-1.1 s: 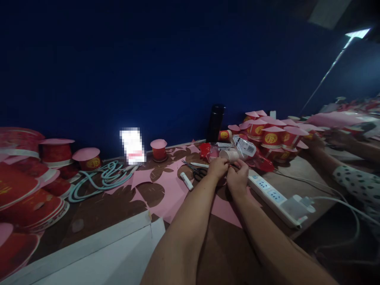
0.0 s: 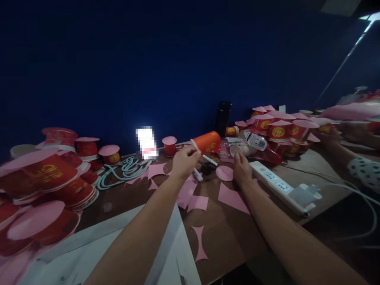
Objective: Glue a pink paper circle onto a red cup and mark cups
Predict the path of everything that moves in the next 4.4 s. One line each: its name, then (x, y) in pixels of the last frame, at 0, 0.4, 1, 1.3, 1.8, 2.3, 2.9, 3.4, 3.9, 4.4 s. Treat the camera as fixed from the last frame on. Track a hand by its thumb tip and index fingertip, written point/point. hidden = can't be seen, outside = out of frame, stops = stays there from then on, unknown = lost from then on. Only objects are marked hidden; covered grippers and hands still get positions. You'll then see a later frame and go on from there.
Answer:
red paper cup with gold print: (206, 143) (159, 160) (153, 161) (151, 160) (148, 160) (145, 159) (151, 159) (171, 161) (153, 160) (158, 162)
white marker pen: (210, 160) (210, 160) (210, 160) (207, 158) (207, 148) (176, 156) (176, 165) (181, 164) (186, 164) (182, 174)
left hand: (199, 153)/(200, 155) (157, 173)/(157, 174) (152, 172)/(152, 171) (152, 173)/(150, 171) (147, 173)/(147, 172) (146, 172)/(145, 171) (159, 173)/(159, 172) (158, 173)/(162, 175) (150, 173)/(150, 173) (156, 175)/(154, 176)
right hand: (236, 154)/(235, 152) (220, 165)/(218, 158) (209, 160)/(211, 157) (210, 161)/(212, 160) (209, 152)/(208, 152) (178, 156)/(179, 155) (172, 167)/(172, 164) (179, 165)/(180, 167) (181, 166)/(180, 156) (176, 177)/(172, 168)

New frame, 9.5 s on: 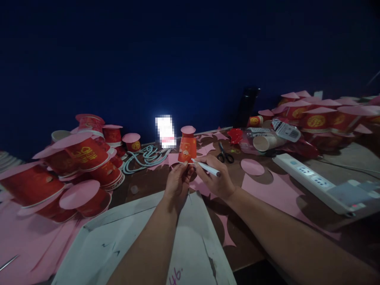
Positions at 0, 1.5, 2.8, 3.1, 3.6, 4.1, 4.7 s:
left hand: (188, 162)/(188, 164) (183, 161)/(183, 162) (192, 160)/(190, 162) (194, 161)/(193, 162) stops
right hand: (197, 166)/(195, 162) (203, 160)/(200, 153) (203, 163)/(197, 153) (200, 165)/(197, 159) stops

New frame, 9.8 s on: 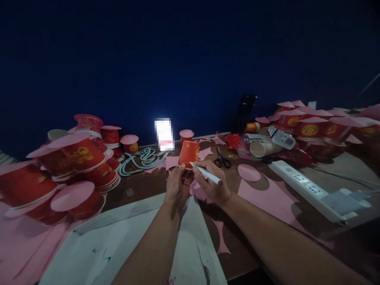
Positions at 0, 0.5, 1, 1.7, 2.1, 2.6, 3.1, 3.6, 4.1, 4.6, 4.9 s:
red paper cup with gold print: (189, 154) (187, 155) (187, 155) (187, 155) (187, 155) (187, 155) (182, 154) stops
white marker pen: (207, 173) (206, 174) (207, 173) (208, 173) (209, 173) (209, 173) (207, 172) (199, 174) (203, 177) (206, 177) (206, 175)

